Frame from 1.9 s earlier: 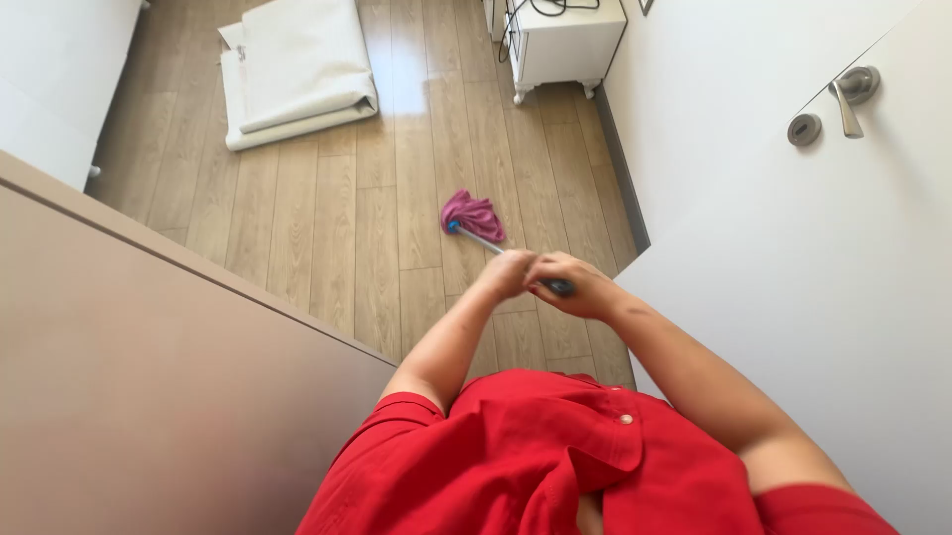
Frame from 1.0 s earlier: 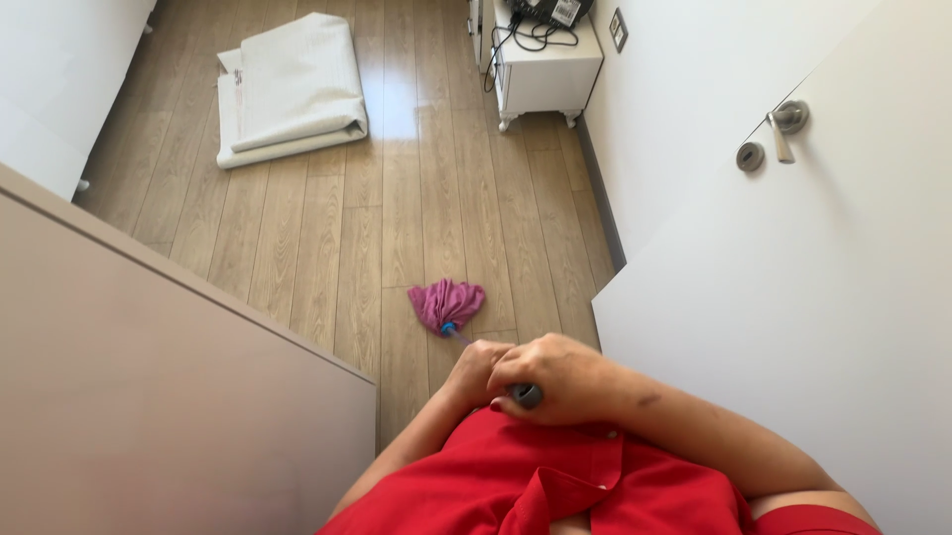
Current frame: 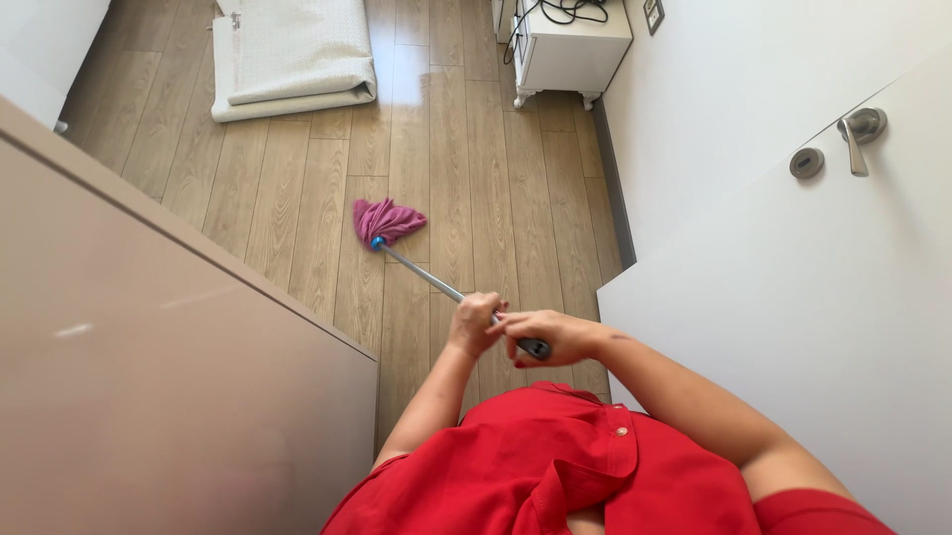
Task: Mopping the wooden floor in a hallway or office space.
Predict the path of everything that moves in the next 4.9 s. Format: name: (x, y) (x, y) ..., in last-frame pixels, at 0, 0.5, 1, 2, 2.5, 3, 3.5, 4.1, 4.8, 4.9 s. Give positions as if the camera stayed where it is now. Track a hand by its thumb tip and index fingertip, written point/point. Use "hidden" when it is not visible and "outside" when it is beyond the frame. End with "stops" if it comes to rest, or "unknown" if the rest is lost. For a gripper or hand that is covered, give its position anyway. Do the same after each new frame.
mop with pink head and grey handle: (421, 272) (452, 356) (432, 315) (461, 231) (489, 257) (430, 301) (447, 339) (570, 329) (560, 339) (537, 333)
left hand: (509, 306)/(495, 312) (553, 392)/(549, 375) (512, 327)/(495, 336) (507, 294)/(508, 277) (523, 312)/(508, 311) (474, 333)/(466, 329) (519, 373)/(510, 366) (633, 382)/(607, 378) (597, 376)/(595, 371) (578, 373)/(576, 365)
right hand: (518, 363)/(514, 355) (593, 447)/(564, 426) (547, 398)/(527, 388) (494, 337)/(493, 328) (484, 350)/(494, 339) (471, 376)/(467, 362) (552, 429)/(550, 422) (654, 446)/(655, 442) (613, 416)/(611, 412) (599, 406)/(596, 399)

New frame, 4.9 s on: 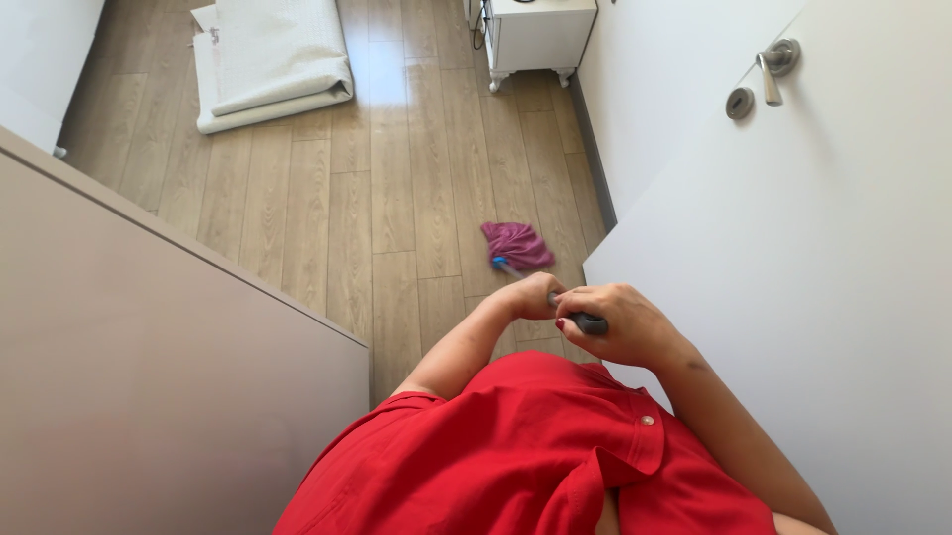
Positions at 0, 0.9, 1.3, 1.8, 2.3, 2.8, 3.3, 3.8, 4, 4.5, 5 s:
mop with pink head and grey handle: (513, 272) (458, 295) (546, 278) (590, 299) (516, 277) (465, 265) (520, 293) (584, 313) (587, 312) (559, 255) (552, 215)
left hand: (560, 314)/(558, 308) (552, 324)/(540, 319) (610, 319)/(603, 317) (630, 340)/(623, 335) (580, 306)/(572, 305) (523, 287)/(518, 287) (595, 296)/(580, 299) (624, 336)/(621, 336) (621, 336)/(621, 335) (610, 285)/(595, 288) (594, 260)/(599, 260)
right hand: (569, 324)/(566, 319) (579, 336)/(579, 335) (638, 349)/(641, 345) (650, 356)/(653, 353) (621, 316)/(609, 304) (559, 306)/(555, 303) (622, 278)/(621, 295) (688, 387)/(691, 375) (691, 407)/(693, 386) (618, 322)/(650, 316) (609, 271)/(618, 278)

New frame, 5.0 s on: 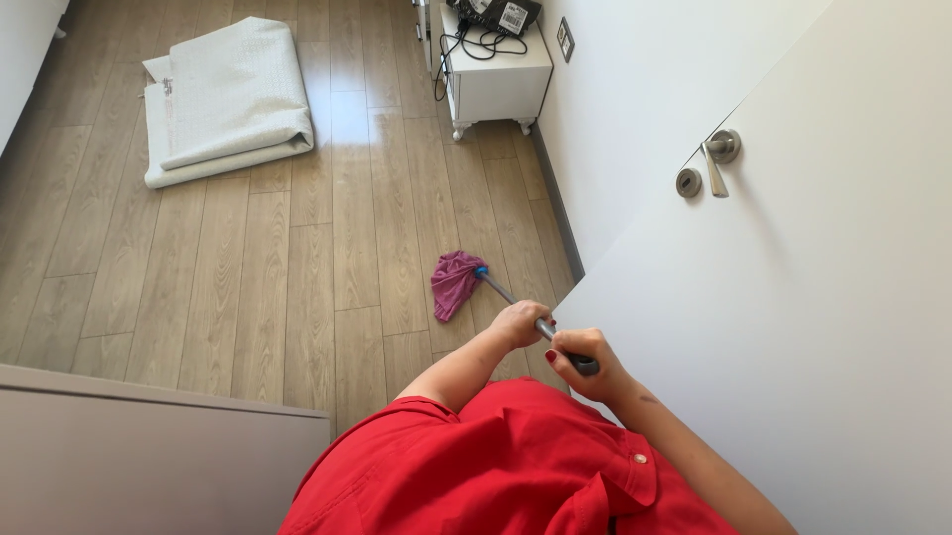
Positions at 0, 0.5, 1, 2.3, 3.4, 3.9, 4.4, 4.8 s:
mop with pink head and grey handle: (498, 288) (511, 362) (509, 411) (462, 258) (511, 391) (483, 286) (470, 252) (495, 300)
left hand: (544, 327)/(549, 326) (579, 380)/(566, 381) (577, 412)/(569, 414) (514, 308)/(507, 309) (577, 410)/(568, 400) (542, 325)/(537, 326) (522, 305)/(515, 304) (554, 337)/(541, 337)
right hand: (553, 355)/(563, 363) (611, 384)/(618, 411) (621, 448)/(633, 464) (502, 349)/(515, 351) (613, 468)/(622, 471) (540, 365)/(553, 369) (502, 345)/(513, 345) (539, 385)/(553, 388)

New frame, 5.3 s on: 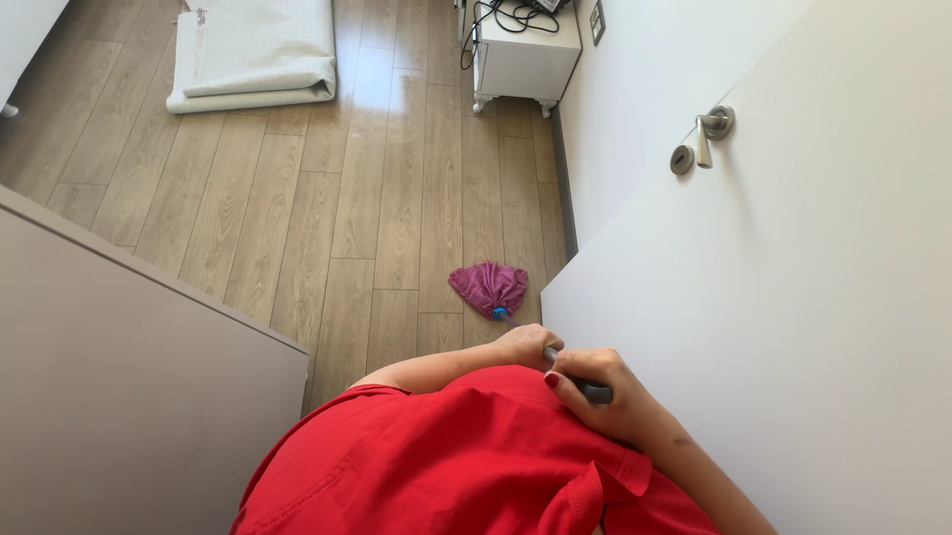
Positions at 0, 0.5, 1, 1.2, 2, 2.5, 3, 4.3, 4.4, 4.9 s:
mop with pink head and grey handle: (510, 321) (506, 265) (511, 233) (512, 249) (515, 317) (511, 267) (517, 239) (504, 233) (503, 216) (500, 208)
left hand: (554, 364)/(548, 362) (552, 312)/(539, 313) (542, 294)/(534, 289) (549, 306)/(539, 301) (561, 355)/(552, 352) (534, 311)/(536, 311) (530, 298)/(531, 293) (528, 284)/(526, 281) (524, 270)/(525, 268) (515, 271)/(520, 270)
right hand: (556, 376)/(562, 384) (534, 329)/(540, 336) (513, 311)/(520, 314) (522, 323)/(525, 324) (549, 355)/(558, 365) (513, 314)/(519, 321) (497, 299)/(500, 304) (528, 282)/(516, 279) (524, 274)/(513, 271) (499, 275)/(498, 272)

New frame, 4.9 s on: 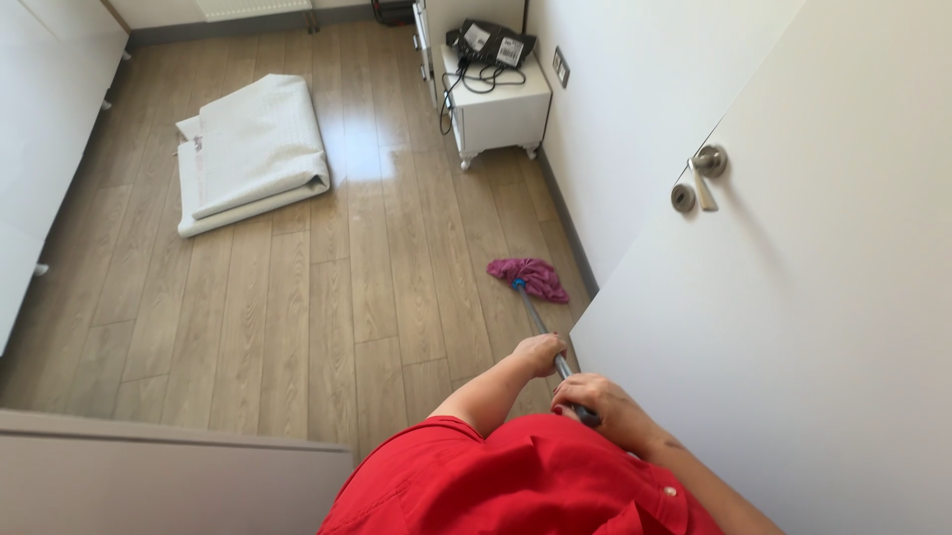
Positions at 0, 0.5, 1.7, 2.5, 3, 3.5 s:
mop with pink head and grey handle: (533, 311) (525, 401) (460, 330) (476, 426) (457, 421) (425, 416)
left hand: (556, 362)/(561, 359) (561, 438)/(559, 433) (513, 375)/(509, 370) (519, 459)/(503, 459) (503, 446)/(490, 447) (485, 443)/(487, 414)
right hand: (560, 415)/(557, 410) (583, 513)/(589, 504) (538, 413)/(545, 412) outside outside (500, 472)/(499, 472)

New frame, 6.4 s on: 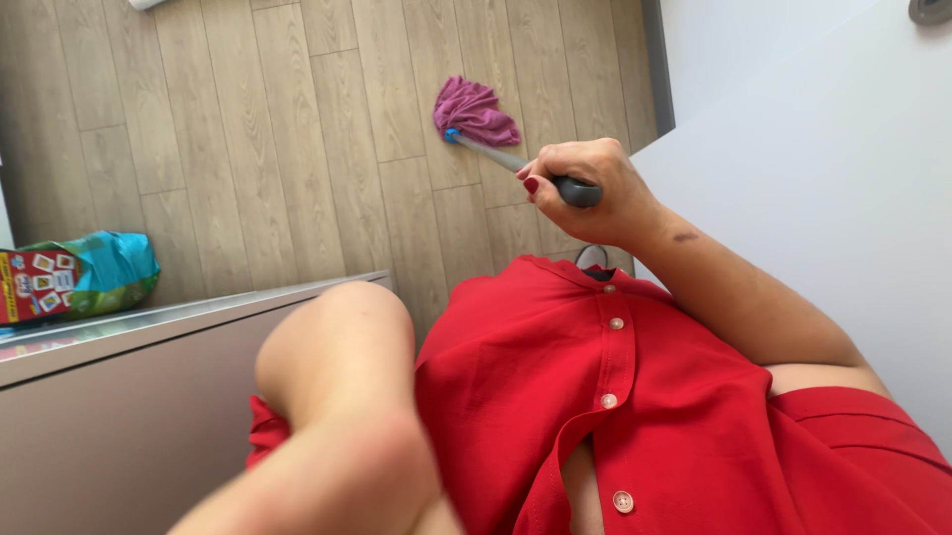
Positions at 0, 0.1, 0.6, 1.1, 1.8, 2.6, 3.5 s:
mop with pink head and grey handle: (491, 153) (494, 153) (509, 168) (460, 167) (447, 110) (533, 253) (464, 68)
right hand: (535, 179)/(538, 188) (529, 184)/(534, 190) (538, 199)/(551, 199) (527, 282)/(530, 272) (522, 215)/(516, 185) (610, 380)/(608, 373) (508, 198)/(497, 183)

